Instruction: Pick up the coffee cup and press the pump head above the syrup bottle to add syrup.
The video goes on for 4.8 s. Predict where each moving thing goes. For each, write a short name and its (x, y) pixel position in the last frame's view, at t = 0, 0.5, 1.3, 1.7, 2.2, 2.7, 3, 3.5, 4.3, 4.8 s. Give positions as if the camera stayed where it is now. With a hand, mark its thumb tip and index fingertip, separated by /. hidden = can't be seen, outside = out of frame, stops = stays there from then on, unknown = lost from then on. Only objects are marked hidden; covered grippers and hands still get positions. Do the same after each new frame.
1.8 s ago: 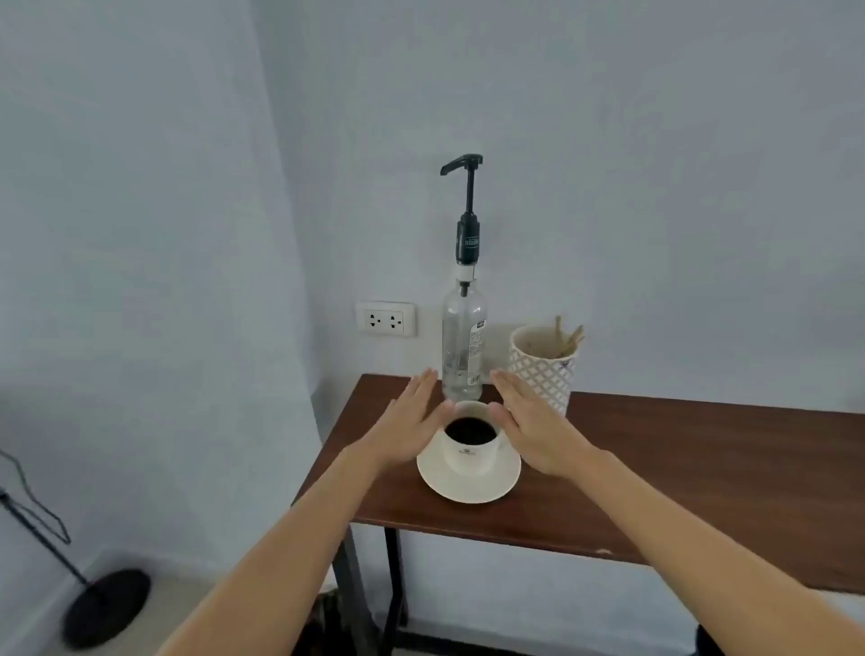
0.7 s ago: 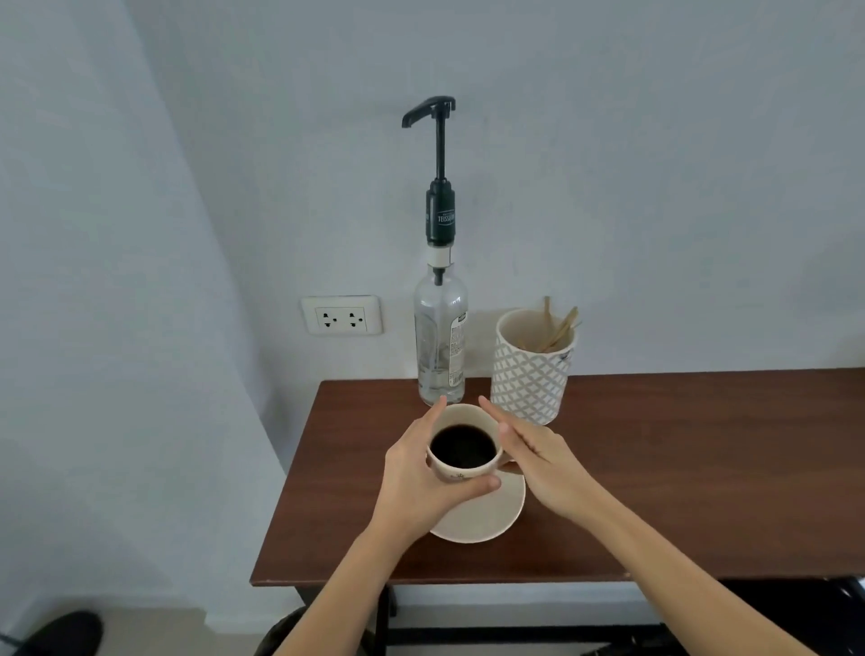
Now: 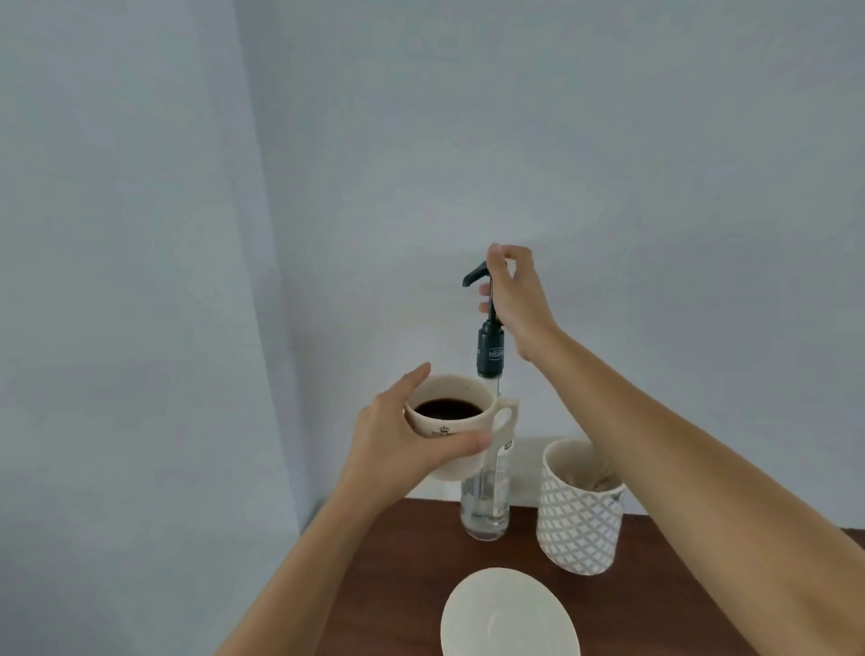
white coffee cup: (453, 423) (455, 359) (456, 338) stops
left hand: (490, 442)/(431, 359) (488, 364)/(437, 307) (485, 341)/(444, 291) stops
right hand: (491, 243)/(489, 259) (480, 255)/(468, 249) (488, 257)/(476, 272) (488, 260)/(477, 273) (490, 266)/(482, 276) (490, 267)/(477, 279) (490, 254)/(479, 269) (491, 261)/(483, 274) (492, 265)/(482, 277) (492, 268)/(481, 280)

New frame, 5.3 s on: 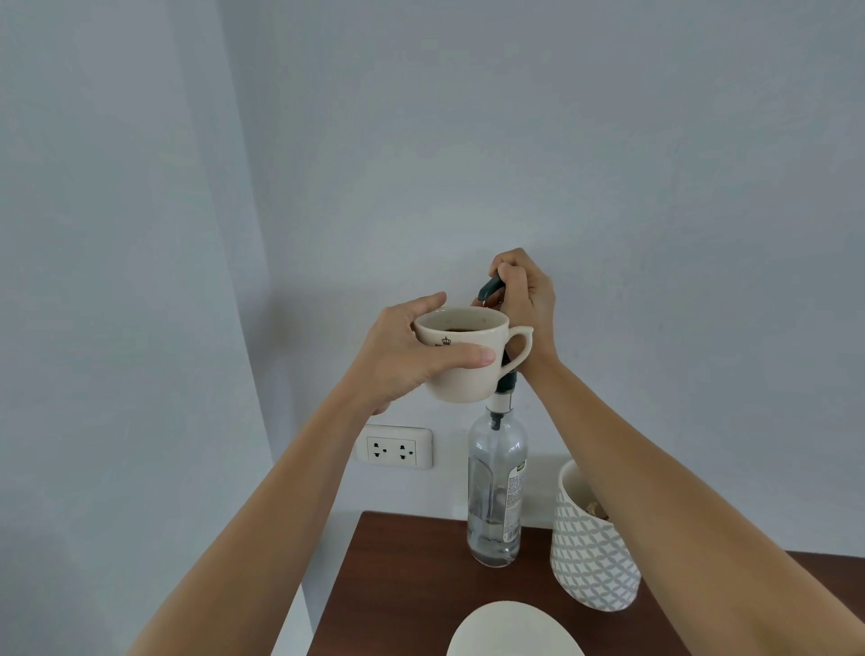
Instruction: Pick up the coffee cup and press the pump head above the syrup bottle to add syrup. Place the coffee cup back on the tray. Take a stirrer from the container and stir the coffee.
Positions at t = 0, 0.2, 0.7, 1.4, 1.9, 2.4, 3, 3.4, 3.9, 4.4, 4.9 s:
white coffee cup: (464, 354) (463, 355) (464, 355) (470, 340) (459, 378) (495, 522) (523, 655) outside stops
wooden stirrer: hidden hidden hidden hidden hidden hidden (645, 501) (645, 501) (645, 501) (637, 501) (635, 463)
left hand: (488, 356)/(449, 295) (492, 358)/(450, 294) (486, 356)/(450, 295) (508, 346)/(454, 280) (501, 397)/(439, 315) (534, 569)/(497, 446) outside/(504, 577) outside/(497, 578) outside/(478, 585) outside/(480, 585) outside/(483, 587)
right hand: (506, 273)/(491, 284) (505, 274)/(492, 286) (505, 276)/(491, 292) (513, 246)/(496, 240) (546, 322)/(514, 351) (551, 494)/(523, 518) (573, 644)/(544, 639) (569, 649)/(541, 629) (688, 506)/(686, 496) (646, 470)/(649, 494) (629, 414)/(637, 421)

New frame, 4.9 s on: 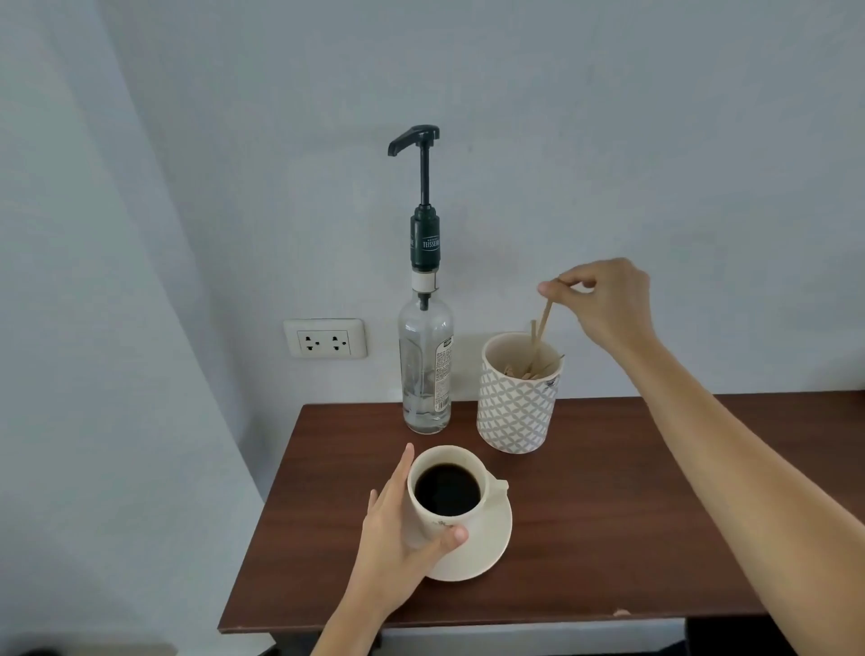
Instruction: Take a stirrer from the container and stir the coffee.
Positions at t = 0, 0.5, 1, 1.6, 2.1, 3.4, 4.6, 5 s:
wooden stirrer: (543, 322) (486, 414) (486, 455) (471, 457) (474, 448) (477, 442) (473, 452) (468, 451)
right hand: (541, 282)/(549, 289) (506, 358)/(501, 370) (469, 462)/(472, 472) (456, 464)/(454, 474) (462, 450)/(460, 457) (462, 447)/(462, 455) (457, 459)/(457, 467) (453, 453)/(454, 466)

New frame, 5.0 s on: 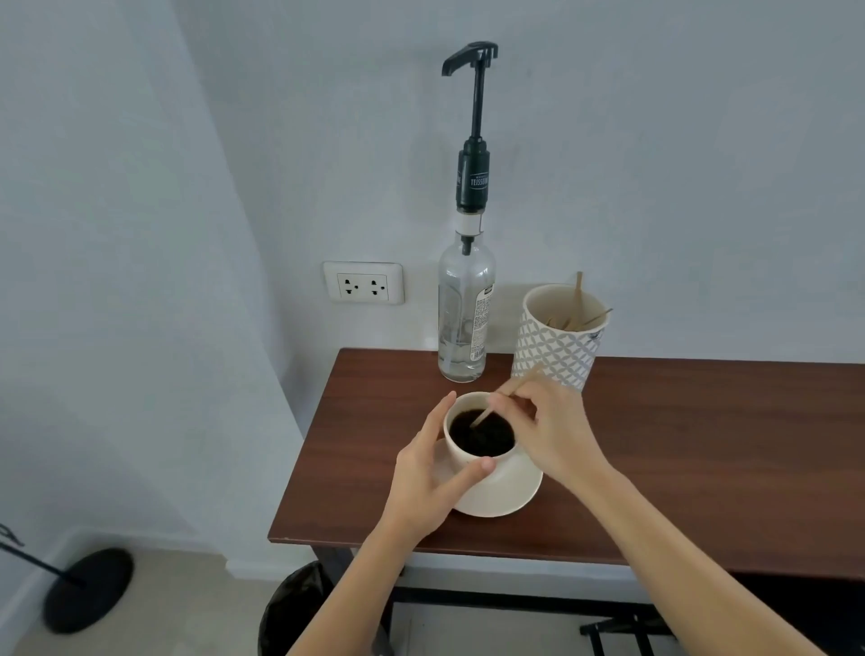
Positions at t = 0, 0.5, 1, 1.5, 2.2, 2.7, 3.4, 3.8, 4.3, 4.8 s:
wooden stirrer: (507, 396) (512, 384) (516, 380) (515, 382) (516, 403) (512, 381) (519, 404) (529, 401) (513, 405) (559, 382)
right hand: (490, 398)/(491, 411) (496, 387)/(498, 400) (500, 385)/(503, 403) (495, 389)/(499, 406) (499, 405)/(497, 421) (493, 385)/(497, 401) (504, 405)/(514, 430) (511, 403)/(517, 427) (496, 408)/(502, 430) (543, 383)/(535, 388)

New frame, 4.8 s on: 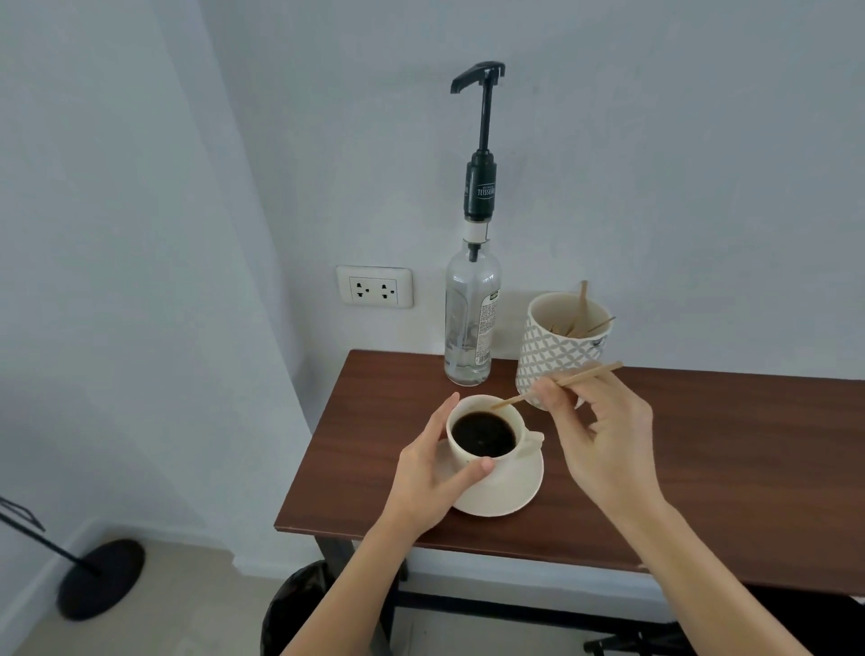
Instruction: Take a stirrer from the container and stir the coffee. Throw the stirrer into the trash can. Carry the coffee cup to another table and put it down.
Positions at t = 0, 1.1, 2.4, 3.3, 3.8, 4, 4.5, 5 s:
white coffee cup: (485, 437) (485, 437) (485, 437) (485, 437) (485, 437) (477, 477) (479, 509) (439, 537)
white saucer: (493, 475) (493, 475) (493, 475) (493, 475) (479, 493) (476, 511) (478, 541) (443, 572)
wooden stirrer: (557, 384) (406, 374) hidden hidden hidden hidden hidden hidden
left hand: (497, 456)/(461, 392) (230, 392)/(223, 376) (243, 443)/(241, 398) (445, 463)/(441, 417) (440, 486)/(446, 442) (435, 500)/(445, 455) (430, 535)/(437, 477) (400, 599)/(399, 530)
right hand: (541, 385)/(534, 390) (412, 355)/(391, 377) (254, 514)/(277, 506) (519, 493)/(540, 465) (494, 525)/(515, 498) (480, 538)/(509, 506) (477, 581)/(520, 535) (453, 620)/(480, 555)

